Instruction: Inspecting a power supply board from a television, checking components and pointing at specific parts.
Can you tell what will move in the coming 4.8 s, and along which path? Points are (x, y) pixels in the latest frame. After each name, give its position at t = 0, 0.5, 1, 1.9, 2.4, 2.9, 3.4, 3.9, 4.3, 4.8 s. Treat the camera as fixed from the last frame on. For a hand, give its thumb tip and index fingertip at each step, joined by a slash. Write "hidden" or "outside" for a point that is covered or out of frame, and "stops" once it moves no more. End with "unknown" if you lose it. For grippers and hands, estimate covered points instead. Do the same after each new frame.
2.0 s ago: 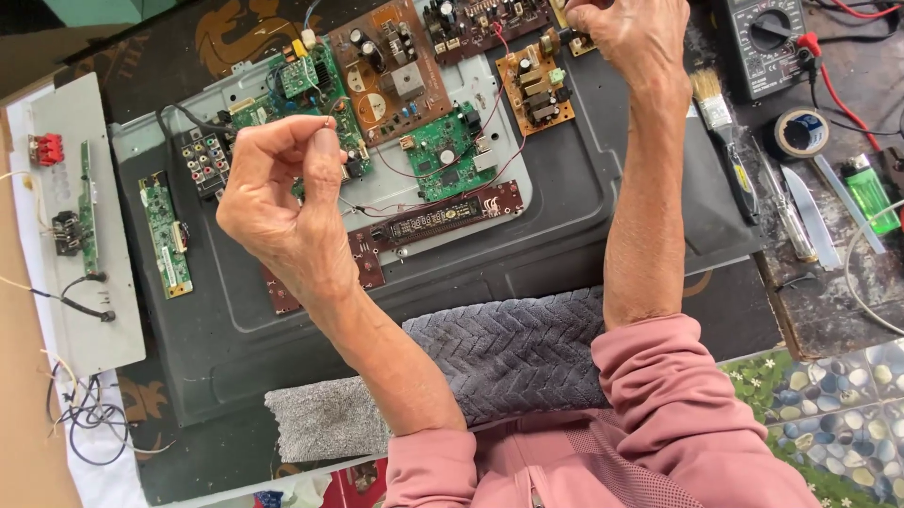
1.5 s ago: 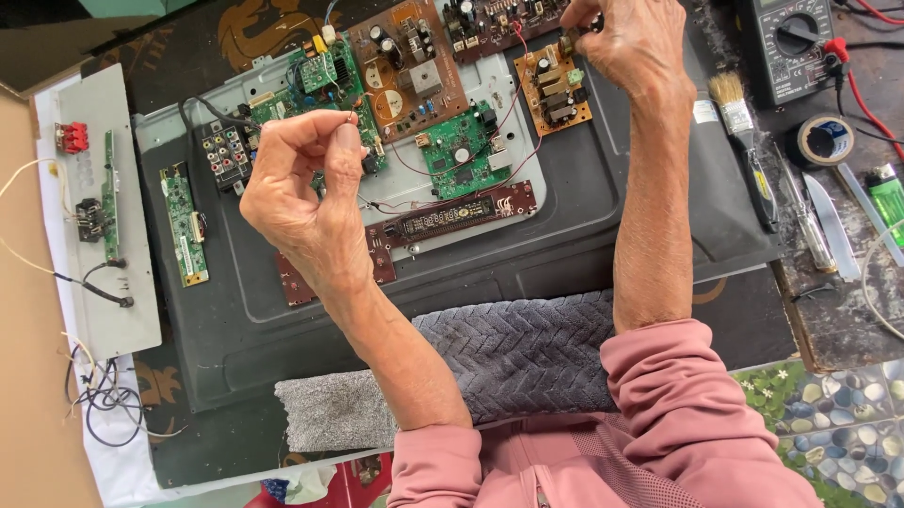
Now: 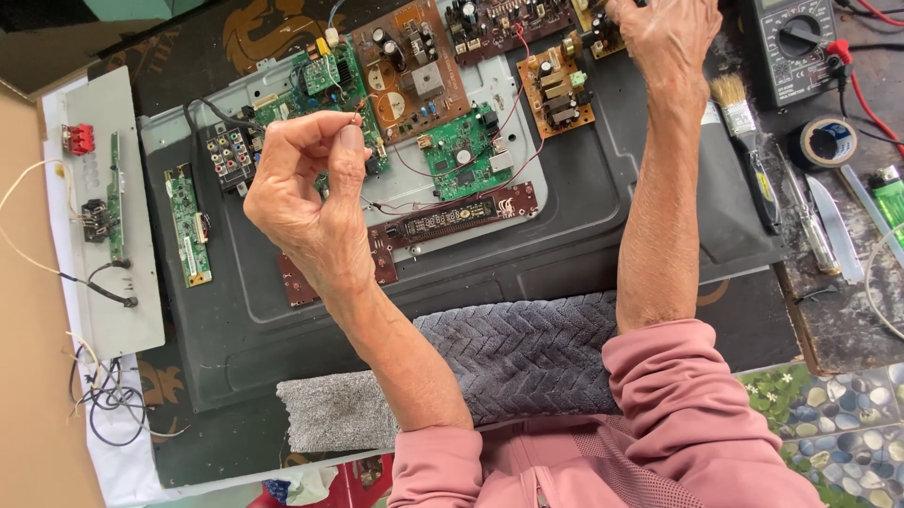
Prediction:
yellow power supply circuit board: (602, 24) (608, 16) outside (370, 68) (333, 90) (338, 89) (342, 73) (352, 69) (351, 79) (367, 90)
short thin metal wire: (359, 116) (366, 114) hidden hidden hidden hidden hidden hidden (306, 113) (287, 121)
left hand: (349, 128)/(352, 125) (356, 130)/(361, 126) (366, 127)/(371, 124) (347, 127)/(349, 123) (343, 127)/(339, 118) (340, 123)/(333, 114) (334, 126)/(332, 120) (331, 125)/(330, 123) (302, 130)/(302, 120) (282, 138)/(279, 127)
right hand: outside outside outside (437, 64)/(417, 44) (386, 109)/(374, 59) (380, 107)/(372, 55) (385, 106)/(379, 65) (396, 107)/(390, 62) (390, 108)/(384, 59) (396, 106)/(389, 66)

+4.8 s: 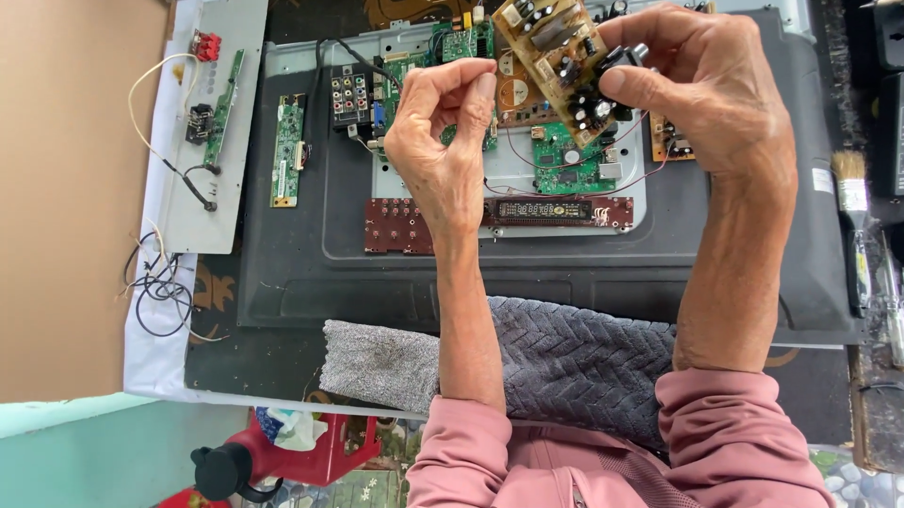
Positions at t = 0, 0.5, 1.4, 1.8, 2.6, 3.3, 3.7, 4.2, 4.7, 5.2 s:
yellow power supply circuit board: (568, 59) (566, 74) (562, 89) (561, 94) (570, 93) (581, 83) (581, 81) (606, 75) (591, 76) (590, 78)
short thin metal wire: (499, 65) (492, 69) hidden hidden hidden hidden hidden hidden hidden (547, 92)
left hand: (486, 79)/(488, 69) (481, 84)/(482, 74) (486, 84)/(500, 66) (478, 90)/(499, 76) (493, 94)/(508, 66) (493, 97)/(504, 85) (509, 101)/(499, 71) (536, 103)/(533, 69) (542, 104)/(535, 59) (541, 108)/(530, 56)
right hand: (598, 80)/(591, 44) (603, 82)/(596, 51) (596, 101)/(590, 63) (593, 107)/(590, 66) (603, 97)/(606, 54) (621, 90)/(648, 37) (622, 93)/(625, 40) (667, 72)/(615, 44) (644, 68)/(607, 30) (641, 73)/(617, 30)

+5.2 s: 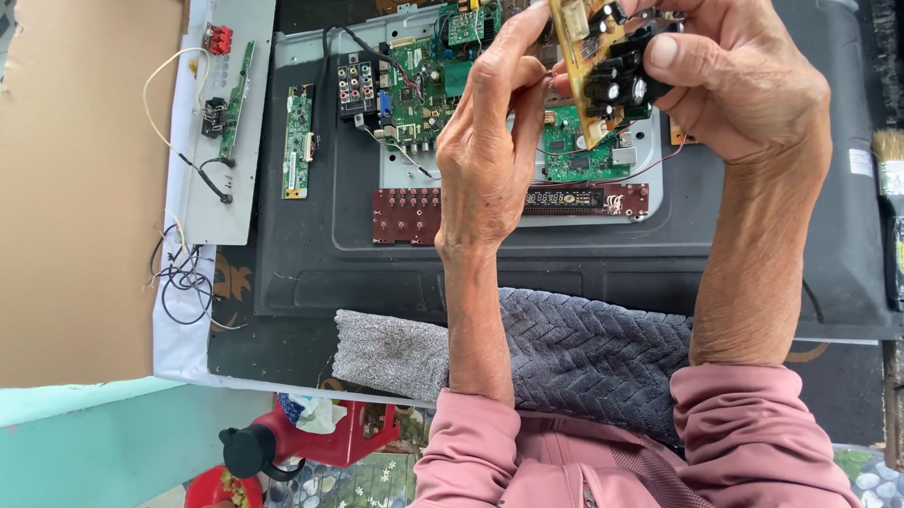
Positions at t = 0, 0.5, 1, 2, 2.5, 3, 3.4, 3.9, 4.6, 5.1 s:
yellow power supply circuit board: (599, 56) (601, 60) (578, 74) (625, 49) (662, 33) (612, 52) (608, 48) (598, 41) (590, 42) (586, 43)
short thin metal wire: (551, 73) (551, 74) (551, 73) (551, 72) (552, 63) (558, 64) (538, 64) (565, 81) (576, 89) (573, 86)
left hand: (546, 90)/(529, 35) (549, 76)/(514, 18) (550, 99)/(496, 24) (532, 81)/(539, 83) (525, 75)/(535, 69) (529, 78)/(545, 67) (514, 73)/(520, 67) (545, 87)/(551, 82) (552, 90)/(563, 89) (554, 90)/(565, 85)
right hand: (653, 48)/(628, 2) (662, 50)/(622, 4) (638, 102)/(611, 33) (683, 48)/outside (728, 17)/outside (671, 46)/outside (664, 37)/outside (639, 50)/outside (624, 44)/outside (620, 39)/outside

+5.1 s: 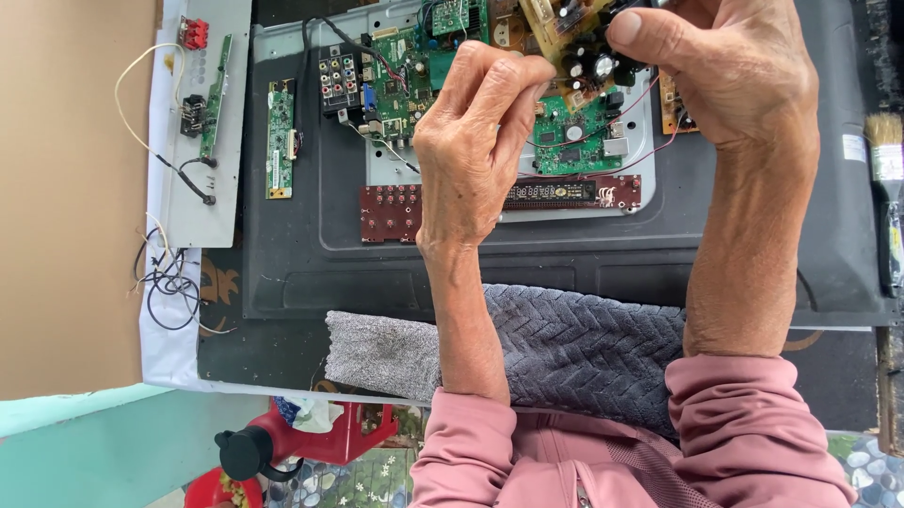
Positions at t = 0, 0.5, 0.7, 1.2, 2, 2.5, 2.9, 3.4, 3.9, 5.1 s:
yellow power supply circuit board: (575, 31) (573, 29) (574, 29) (574, 21) outside outside (581, 59) (584, 104) (580, 111) (563, 115)
short thin metal wire: (562, 78) (560, 75) hidden hidden hidden hidden (531, 62) (510, 57) (547, 68) (529, 55)
left hand: (542, 82)/(554, 77) (539, 81)/(552, 71) (535, 74)/(552, 67) (537, 74)/(566, 53) (536, 72)/(580, 66) (538, 55)/(543, 54) (524, 64)/(535, 49) (494, 60)/(505, 58) (524, 71)/(528, 88) (521, 63)/(523, 57)
right hand: (611, 26)/outside (606, 18)/outside (606, 4)/(648, 5) outside/(648, 0) (610, 3)/outside (608, 1)/outside unknown

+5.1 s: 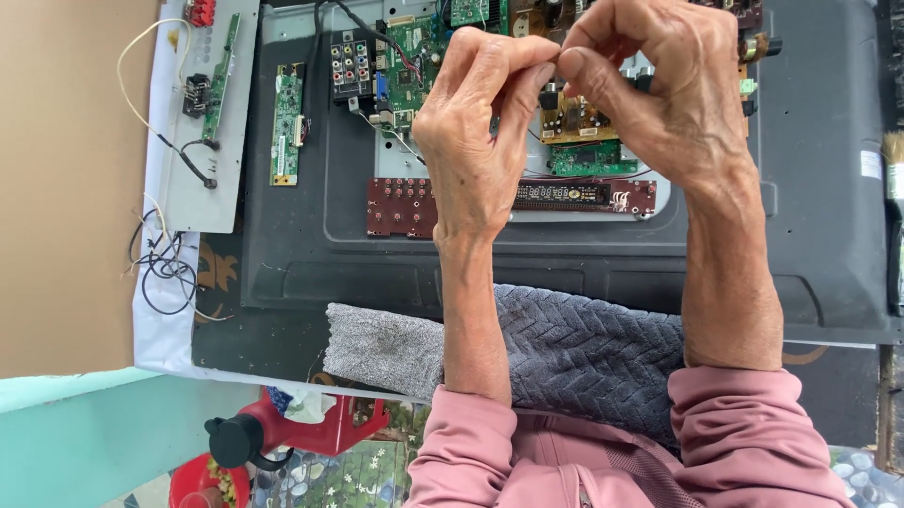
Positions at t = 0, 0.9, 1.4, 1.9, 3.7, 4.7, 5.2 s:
yellow power supply circuit board: (588, 119) (588, 119) (588, 119) (588, 119) (650, 12) (625, 31) (607, 46)
short thin metal wire: (558, 54) (551, 63) (562, 55) (567, 60) (614, 87) (607, 54) (611, 58)
left hand: (550, 61)/(554, 56) (528, 75)/(542, 79) (548, 62)/(544, 70) (548, 61)/(545, 72) (593, 84)/(596, 102) (571, 68)/(581, 64) (581, 65)/(589, 61)
right hand: (556, 45)/(573, 65) (556, 48)/(570, 62) (591, 34)/(615, 49) outside/(657, 40) outside (634, 1)/(687, 19) unknown

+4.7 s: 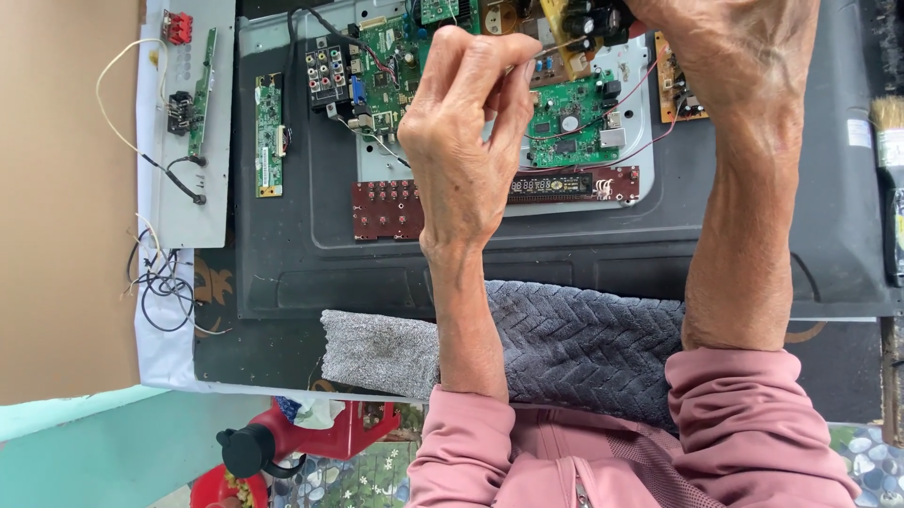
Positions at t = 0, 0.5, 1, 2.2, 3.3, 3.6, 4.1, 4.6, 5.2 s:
yellow power supply circuit board: (582, 20) (566, 36) (551, 51) (551, 66) (549, 125) stops
short thin metal wire: (562, 45) (566, 49) (548, 37) (529, 63) (518, 60) (518, 60) (517, 68) (502, 67) (529, 53)
left hand: (529, 62)/(536, 58) (537, 59)/(544, 54) (522, 58)/(534, 42) (516, 52)/(519, 46) (516, 60)/(490, 23) (512, 63)/(493, 20) (510, 65)/(487, 13) (490, 63)/(470, 13) (511, 61)/(517, 71)

